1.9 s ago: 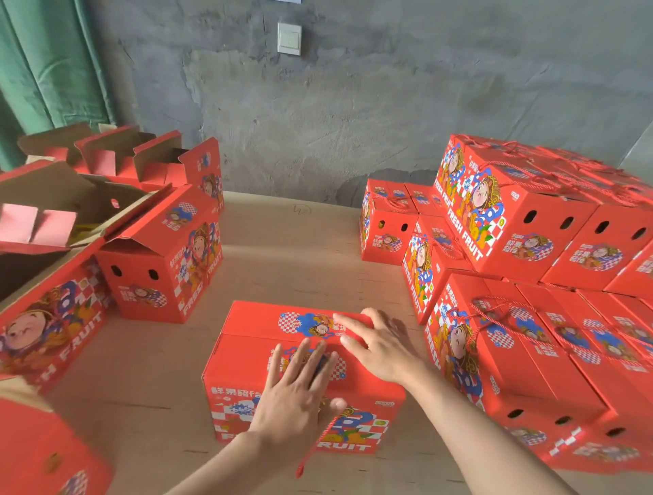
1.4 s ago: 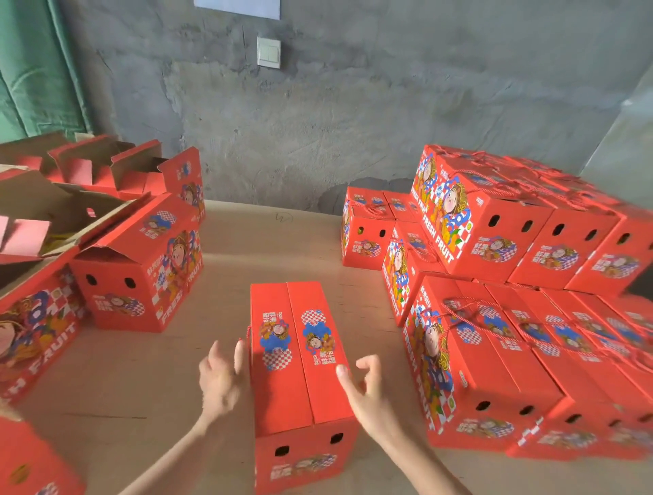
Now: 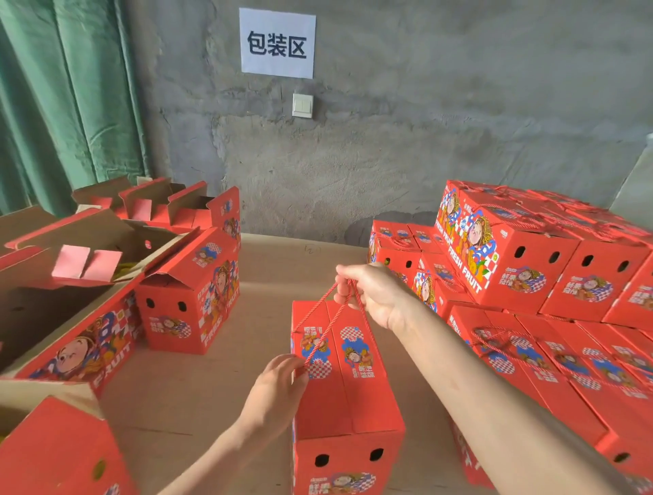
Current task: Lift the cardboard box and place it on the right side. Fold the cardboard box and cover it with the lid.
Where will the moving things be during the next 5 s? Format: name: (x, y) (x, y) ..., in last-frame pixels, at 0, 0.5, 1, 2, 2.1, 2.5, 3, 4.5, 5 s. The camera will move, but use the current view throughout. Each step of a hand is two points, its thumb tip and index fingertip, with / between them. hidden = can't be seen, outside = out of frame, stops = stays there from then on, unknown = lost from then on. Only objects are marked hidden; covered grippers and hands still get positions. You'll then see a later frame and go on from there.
red fruit gift box: (342, 398) (374, 384) (408, 370) (400, 301) (399, 299) (406, 299) stops
red fruit gift box: (56, 449) (56, 449) (56, 449) (56, 449) (56, 449) (56, 449) outside (319, 431) (319, 432)
left hand: (302, 368)/(304, 356) (341, 348)/(341, 333) (378, 374)/(380, 358) (375, 310)/(382, 310) (358, 315)/(362, 320) (284, 328)/(290, 332) outside (228, 376)/(235, 361) unknown
right hand: (336, 270)/(338, 281) (370, 246)/(375, 257) (415, 301)/(429, 308) (416, 309)/(402, 282) (415, 307)/(402, 281) (289, 334)/(280, 331) (51, 418)/(74, 397) unknown

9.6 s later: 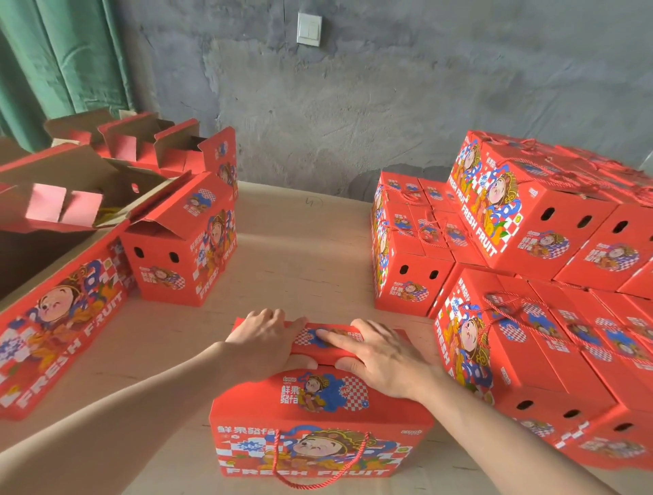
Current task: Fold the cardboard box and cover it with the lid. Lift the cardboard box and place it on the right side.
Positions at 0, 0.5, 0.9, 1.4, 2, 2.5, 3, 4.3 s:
red fruit gift box: (320, 400) (319, 396) (320, 398) (321, 397) (324, 401) (322, 392) (341, 407) (343, 407)
left hand: (318, 362)/(311, 309) (312, 359)/(312, 307) (303, 362)/(314, 312) (303, 354)/(315, 310) (325, 375)/(323, 334) (305, 359)/(321, 326) (281, 375)/(273, 403) (298, 331)/(312, 321)
right hand: (335, 361)/(319, 325) (371, 362)/(347, 337) (370, 362)/(348, 337) (371, 367)/(349, 341) (357, 353)/(344, 326) (368, 378)/(377, 340) (400, 368)/(415, 386) (345, 221)/(347, 237)

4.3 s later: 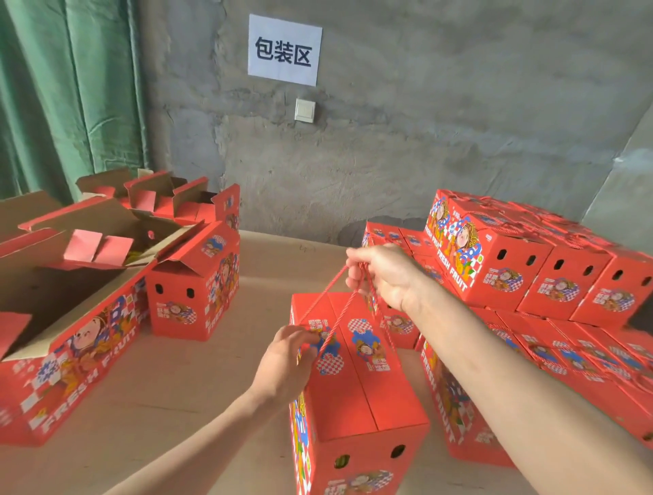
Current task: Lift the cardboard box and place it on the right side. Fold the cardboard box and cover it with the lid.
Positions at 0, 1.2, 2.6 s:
red fruit gift box: (349, 393) (424, 365) (415, 351)
left hand: (309, 343)/(319, 335) (406, 357)/(398, 328) (78, 306)/(79, 314)
right hand: (346, 253)/(349, 263) (437, 291)/(448, 287) (180, 315)/(181, 295)

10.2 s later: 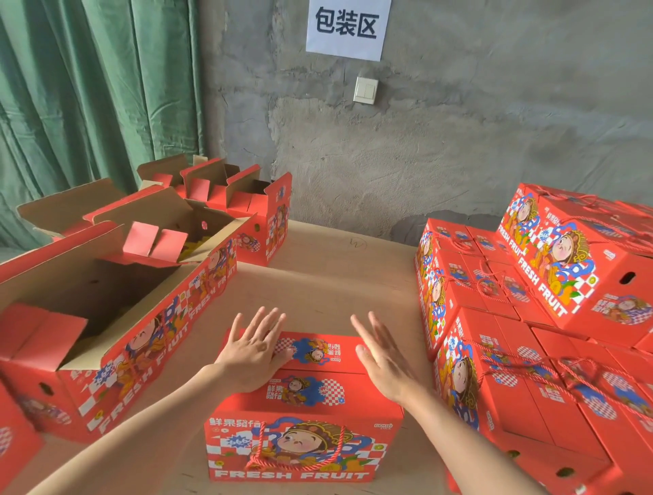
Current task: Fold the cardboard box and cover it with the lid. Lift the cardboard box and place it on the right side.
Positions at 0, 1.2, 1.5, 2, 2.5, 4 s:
red fruit gift box: (303, 405) (319, 398) (343, 407) (343, 414) (341, 411) (351, 383)
left hand: (292, 345)/(282, 308) (287, 404)/(233, 375) (318, 401)/(347, 431) (338, 408)/(316, 371) (335, 394)/(317, 360) (318, 317)/(324, 313)
right hand: (357, 343)/(356, 311) (382, 373)/(398, 359) (399, 399)/(418, 399) (394, 413)/(355, 438) (397, 350)/(389, 349) (369, 207)/(370, 215)

